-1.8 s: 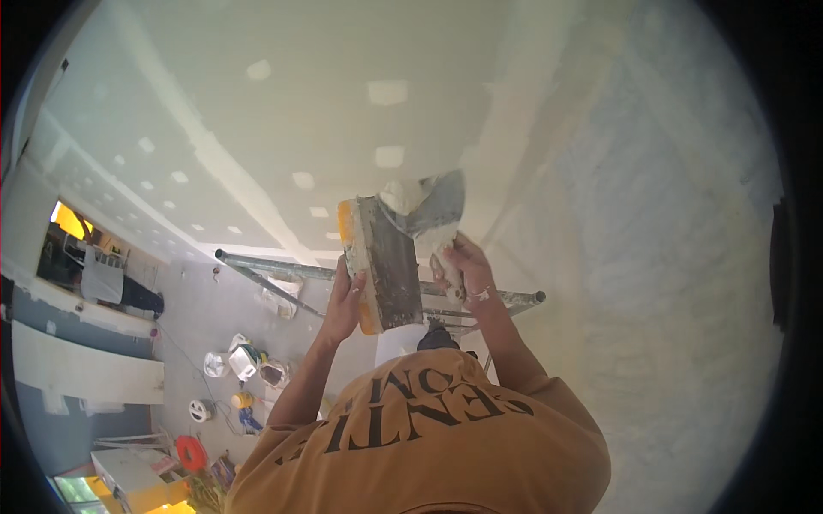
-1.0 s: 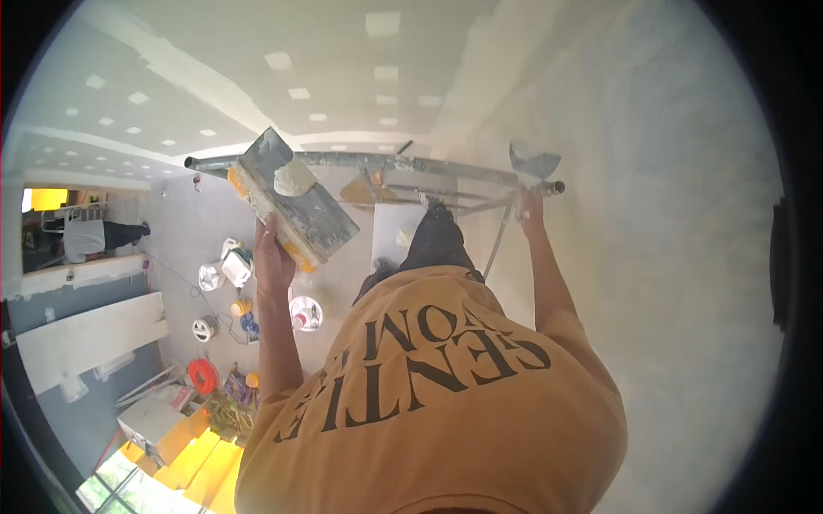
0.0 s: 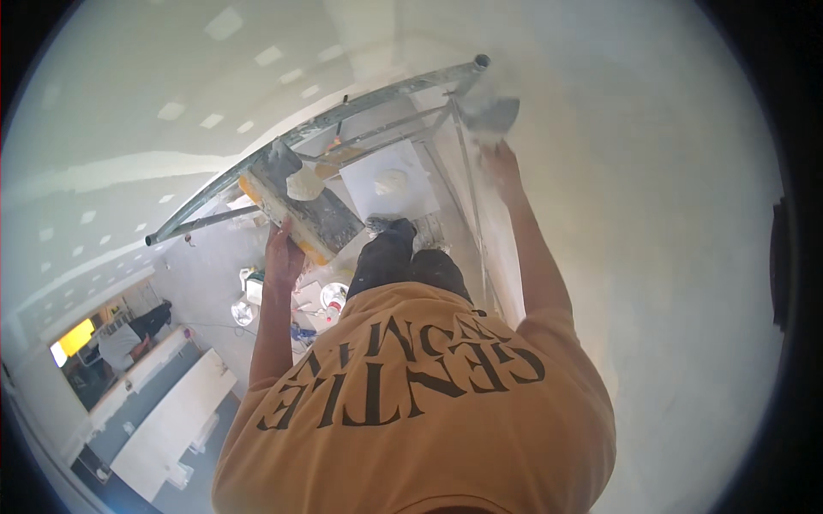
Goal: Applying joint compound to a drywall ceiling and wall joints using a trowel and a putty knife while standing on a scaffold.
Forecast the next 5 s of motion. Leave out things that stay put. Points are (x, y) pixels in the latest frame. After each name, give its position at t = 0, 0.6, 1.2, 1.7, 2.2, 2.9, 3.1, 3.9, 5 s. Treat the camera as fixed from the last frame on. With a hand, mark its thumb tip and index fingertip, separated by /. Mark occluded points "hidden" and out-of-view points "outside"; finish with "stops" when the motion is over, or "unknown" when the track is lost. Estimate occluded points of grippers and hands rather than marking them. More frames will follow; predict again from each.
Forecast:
wide skimming trowel with yellow grip: (300, 202) (372, 168) outside outside outside (566, 53) (610, 132) (548, 244) outside
metal putty knife: (490, 123) (511, 294) (539, 279) (545, 291) (511, 313) (532, 278) (538, 290) (568, 297) (540, 254)
left hand: (287, 217)/(290, 199) (352, 178)/(358, 160) outside outside outside (551, 89)/(552, 44) (589, 164)/(600, 123) (540, 264)/(541, 230) outside
right hand: (483, 148)/(481, 145) (509, 309)/(512, 308) (532, 294)/(532, 291) (544, 309)/(547, 311) (510, 329)/(515, 331) (532, 297)/(533, 294) (538, 309)/(539, 308) (573, 317)/(566, 305) (536, 278)/(541, 267)

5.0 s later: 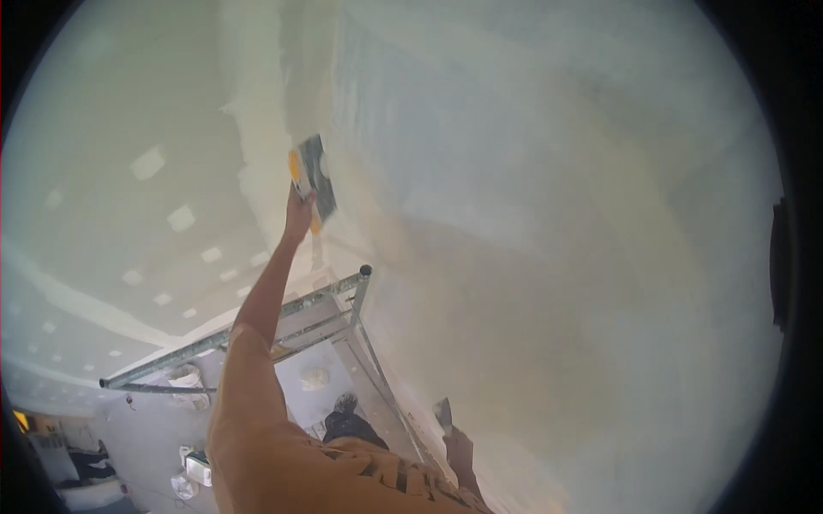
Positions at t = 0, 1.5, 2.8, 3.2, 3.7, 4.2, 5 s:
wide skimming trowel with yellow grip: (312, 180) (452, 275) (423, 436) (415, 429) (372, 238) (454, 324) (405, 352)
metal putty knife: (444, 416) (442, 437) (474, 421) (463, 428) (450, 465) (458, 475) (476, 491)
left hand: (314, 188)/(305, 172) (447, 307)/(444, 271) (416, 446)/(416, 435) (394, 422)/(407, 413) (377, 252)/(367, 236) (451, 346)/(449, 320) (410, 368)/(403, 358)
right hand: (445, 436)/(449, 426) (447, 455)/(447, 452) (481, 442)/(471, 443) (476, 447)/(475, 435) (448, 480)/(452, 474) (456, 490)/(456, 490) (472, 503)/(475, 504)

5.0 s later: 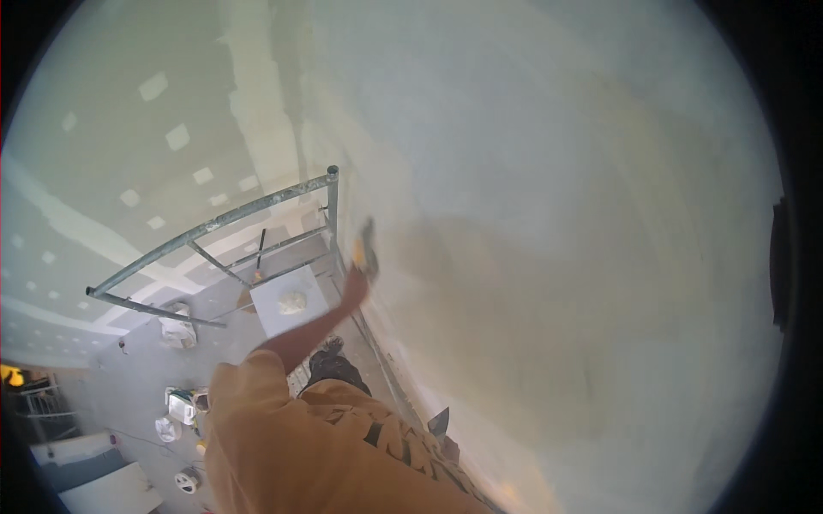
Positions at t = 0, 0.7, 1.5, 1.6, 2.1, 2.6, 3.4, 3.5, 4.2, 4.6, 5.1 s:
wide skimming trowel with yellow grip: (366, 251) (364, 146) (484, 311) (492, 336) (386, 334) (410, 369) (306, 208) (302, 163) (308, 32) (315, 39) (369, 90)
metal putty knife: (440, 424) (424, 394) (462, 440) (462, 438) (475, 410) (461, 364) (412, 368) (409, 365) (405, 381) (401, 371) (405, 342)
left hand: (370, 266)/(365, 258) (367, 162)/(358, 144) (472, 333)/(474, 306) (482, 355)/(484, 331) (379, 341)/(380, 326) (395, 377)/(398, 359) (289, 200)/(299, 193) (292, 158)/(295, 150) (309, 43)/(302, 35) (319, 54)/(310, 42) (364, 117)/(359, 87)
right hand: (435, 438)/(439, 440) (425, 409)/(427, 411) (461, 453)/(463, 455) (463, 452)/(464, 454) (473, 426)/(468, 426) (466, 392)/(457, 391) (417, 387)/(420, 377) (411, 384)/(416, 374) (400, 397)/(411, 397) (400, 386)/(406, 385) (404, 358)/(409, 355)

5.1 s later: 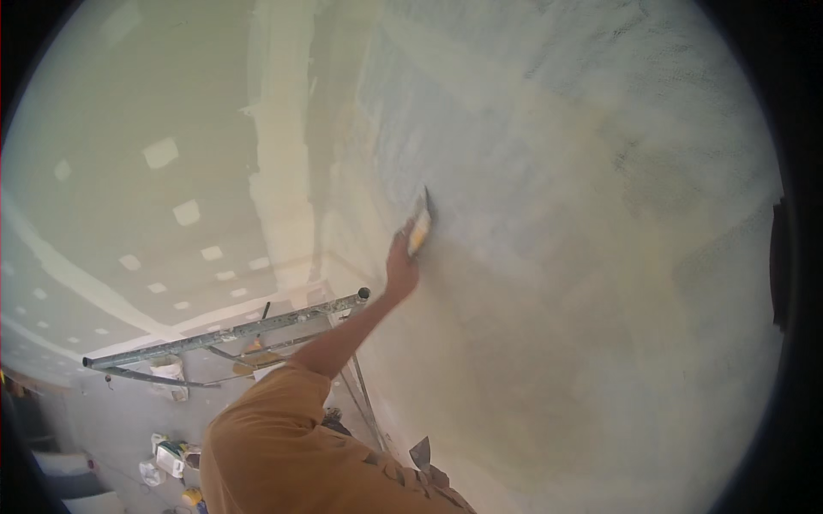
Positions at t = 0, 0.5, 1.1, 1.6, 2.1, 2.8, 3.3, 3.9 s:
wide skimming trowel with yellow grip: (420, 222) (415, 360) (264, 386) (257, 417) (252, 415) (250, 425) stops
metal putty knife: (422, 456) (416, 445) (379, 166) (364, 114) (372, 116) (372, 121) (369, 113) (370, 113)
left hand: (411, 252)/(411, 218) (407, 382)/(408, 361) (255, 387)/(252, 377) (248, 421)/(246, 414) (242, 420)/(240, 412) (242, 430)/(239, 422) (242, 432)/(239, 423) (239, 437)/(236, 428)
right hand: (421, 471)/(424, 467) (421, 460)/(421, 458) (377, 191)/(378, 193) (360, 126)/(363, 131) (363, 127)/(367, 128) (361, 129)/(368, 123) (363, 127)/(368, 124) (355, 123)/(359, 121)

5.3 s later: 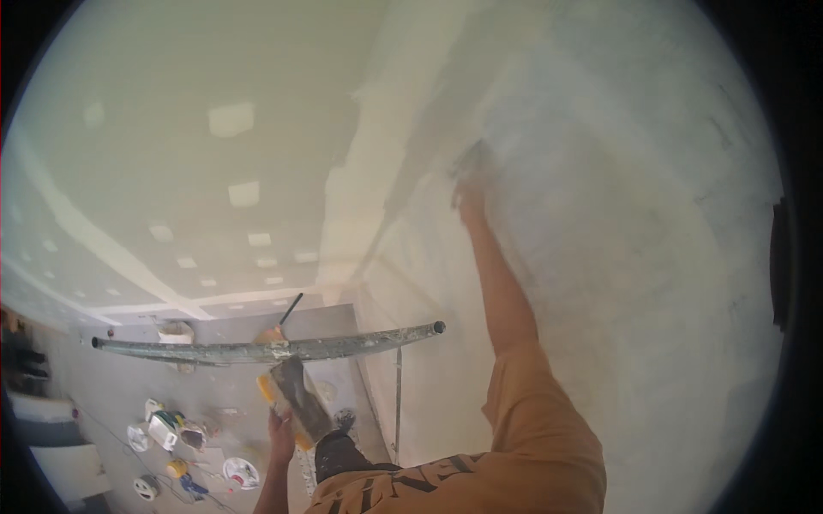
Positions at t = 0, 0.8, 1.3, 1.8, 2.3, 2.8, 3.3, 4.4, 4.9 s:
wide skimming trowel with yellow grip: (294, 402) (454, 127) (467, 154) (475, 145) (462, 142) (530, 298) (406, 405) (425, 491) (284, 495)
metal putty knife: (469, 162) (430, 449) (431, 439) (434, 452) (441, 449) (433, 447) (472, 454) (477, 500) (419, 466)
left hand: (288, 409)/(282, 393) (452, 142)/(442, 128) (457, 172)/(456, 153) (470, 170)/(466, 144) (456, 167)/(455, 142) (507, 322)/(522, 288) (403, 417)/(396, 399) (407, 499)/(409, 479) (266, 504)/(278, 490)
right hand: (458, 183)/(458, 189) (429, 471)/(433, 466) (431, 461)/(435, 455) (431, 472)/(437, 467) (441, 469)/(444, 462) (437, 466)/(441, 459) (472, 469)/(467, 470) (489, 507)/(491, 503) (427, 482)/(426, 476)

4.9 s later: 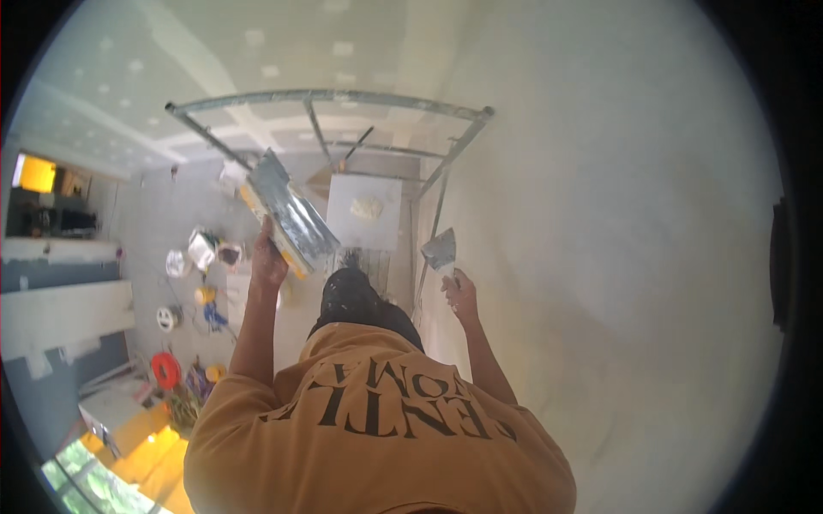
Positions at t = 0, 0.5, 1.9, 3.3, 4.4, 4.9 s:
wide skimming trowel with yellow grip: (289, 215) (332, 267) (327, 231) (325, 243) (355, 160) (409, 204)
metal putty knife: (441, 253) (397, 255) (382, 222) (381, 211) (469, 231) (481, 197)
left hand: (266, 217)/(286, 208) (317, 271)/(327, 267) (317, 232)/(324, 229) (315, 244)/(318, 241) (332, 157)/(343, 141) (391, 213)/(396, 181)
right hand: (444, 277)/(444, 270) (397, 267)/(397, 258) (391, 234)/(389, 229) (384, 223)/(382, 218) (472, 269)/(470, 251) (490, 244)/(482, 230)

